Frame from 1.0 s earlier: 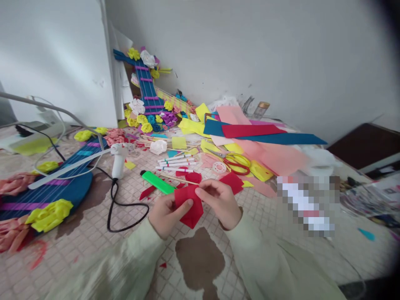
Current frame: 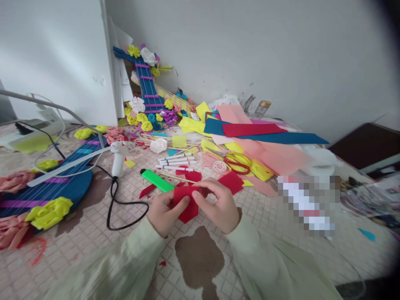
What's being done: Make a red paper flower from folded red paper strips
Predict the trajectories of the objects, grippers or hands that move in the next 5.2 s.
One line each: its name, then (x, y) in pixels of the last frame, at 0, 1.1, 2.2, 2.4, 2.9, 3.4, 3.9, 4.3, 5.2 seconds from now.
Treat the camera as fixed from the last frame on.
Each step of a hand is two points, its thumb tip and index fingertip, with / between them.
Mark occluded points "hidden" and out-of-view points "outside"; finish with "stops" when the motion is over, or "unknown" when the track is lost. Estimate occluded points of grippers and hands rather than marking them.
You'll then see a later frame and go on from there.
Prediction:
right hand: (196, 194)/(193, 189) (197, 197)/(188, 193) (193, 192)/(191, 192) (192, 193)/(190, 193) (192, 193)/(190, 194) (192, 194)/(190, 195) (191, 194)/(189, 196) (191, 195)/(189, 197) (194, 192)/(191, 189)

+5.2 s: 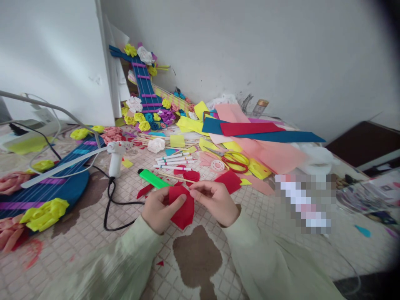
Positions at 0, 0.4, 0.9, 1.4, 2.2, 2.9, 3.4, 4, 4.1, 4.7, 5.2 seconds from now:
red paper petal piece: (182, 208) (183, 208) (186, 209) (190, 207) (190, 211) (190, 217) (190, 218) (190, 219) (189, 220) (189, 216) (189, 211)
right hand: (191, 192)/(188, 188) (190, 193)/(187, 188) (189, 195)/(188, 195) (191, 193)/(188, 194) (190, 195)/(188, 196) (189, 203)/(190, 206) (187, 201)/(189, 208) (187, 203)/(191, 208) (188, 200)/(188, 207) (188, 197)/(186, 204) (190, 195)/(188, 199)

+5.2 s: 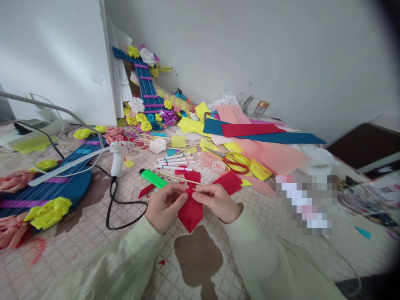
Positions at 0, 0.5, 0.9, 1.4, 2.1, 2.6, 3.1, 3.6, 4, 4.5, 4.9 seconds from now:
red paper petal piece: (191, 211) (190, 212) (190, 214) (191, 216) (190, 217) (189, 219) (190, 216) (190, 215) (191, 213) stops
left hand: (188, 196)/(188, 191) (189, 197)/(188, 192) (188, 198)/(188, 193) (188, 196)/(190, 196) (189, 196)/(190, 197) (188, 195)/(187, 199) (187, 193)/(189, 197) (187, 195)/(187, 198) (187, 195)/(183, 203) (186, 195)/(185, 199) (186, 194)/(183, 198)
right hand: (192, 195)/(190, 199) (191, 197)/(191, 203) (190, 199)/(192, 203) (189, 200)/(194, 206) (189, 201)/(194, 207) (188, 205)/(192, 210) (189, 202)/(192, 207) (189, 200)/(192, 205) (191, 197)/(196, 204) (192, 198)/(199, 202) (192, 195)/(194, 199)

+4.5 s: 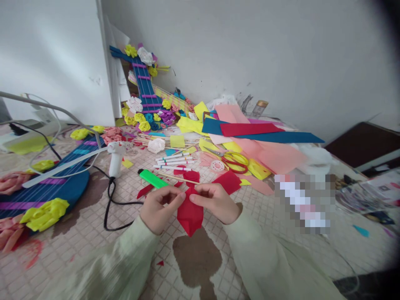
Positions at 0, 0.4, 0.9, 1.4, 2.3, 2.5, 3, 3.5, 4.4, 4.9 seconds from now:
left hand: (185, 195)/(184, 199) (184, 194)/(181, 198) (187, 196)/(186, 199) (187, 197)/(183, 203) (189, 203)/(188, 209) (189, 203)/(188, 208) (189, 202)/(187, 208) (189, 203)/(187, 208) (185, 195)/(186, 202) (192, 201)/(189, 205)
right hand: (190, 198)/(198, 202) (191, 195)/(193, 199) (190, 196)/(196, 202) (192, 193)/(191, 194) (190, 195)/(188, 196) (190, 195)/(188, 196) (189, 197)/(188, 196) (189, 196)/(188, 197) (192, 191)/(191, 191) (192, 191)/(190, 191)

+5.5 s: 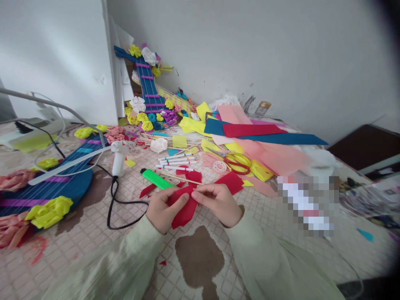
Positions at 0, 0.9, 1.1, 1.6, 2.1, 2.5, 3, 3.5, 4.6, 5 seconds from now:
red paper petal piece: (184, 207) (194, 211) (200, 217) (203, 224) (204, 224) (204, 222) stops
left hand: (189, 195)/(189, 197) (193, 199)/(193, 199) (196, 207)/(195, 203) (185, 234)/(195, 232) (188, 235)/(196, 235) (194, 231)/(195, 232) (195, 228)/(195, 232) (195, 226)/(193, 230) (193, 225)/(189, 230) (193, 226)/(189, 231)
right hand: (193, 195)/(191, 198) (218, 211)/(207, 211) (222, 224)/(211, 223) (218, 232)/(211, 229) (216, 234)/(213, 233) (216, 230)/(214, 232) (215, 227)/(216, 231) (214, 225)/(216, 232) (214, 226)/(217, 231) (210, 231)/(198, 234)

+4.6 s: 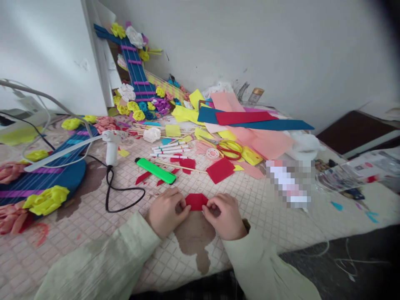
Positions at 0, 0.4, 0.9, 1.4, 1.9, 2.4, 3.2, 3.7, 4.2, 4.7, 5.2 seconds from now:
red paper petal piece: (196, 202) (195, 202) (198, 202) (197, 202) (196, 202) (196, 202) (195, 202) (197, 203) (194, 201) (199, 203) (206, 202)
left hand: (187, 205)/(184, 210) (187, 206)/(183, 211) (188, 206)/(183, 211) (184, 208)/(181, 212) (184, 208)/(181, 212) (184, 207)/(181, 211) (184, 208)/(181, 211) (184, 208)/(181, 211) (184, 202)/(184, 201) (195, 204)/(192, 208) (205, 200)/(199, 198)
right hand: (206, 205)/(209, 210) (203, 210)/(192, 213) (215, 215)/(204, 214) (219, 214)/(208, 212) (213, 212)/(206, 209) (206, 209)/(206, 211) (210, 207)/(210, 207) (209, 193)/(203, 190) (190, 209)/(193, 201) (195, 196)/(194, 188) (207, 188)/(206, 187)

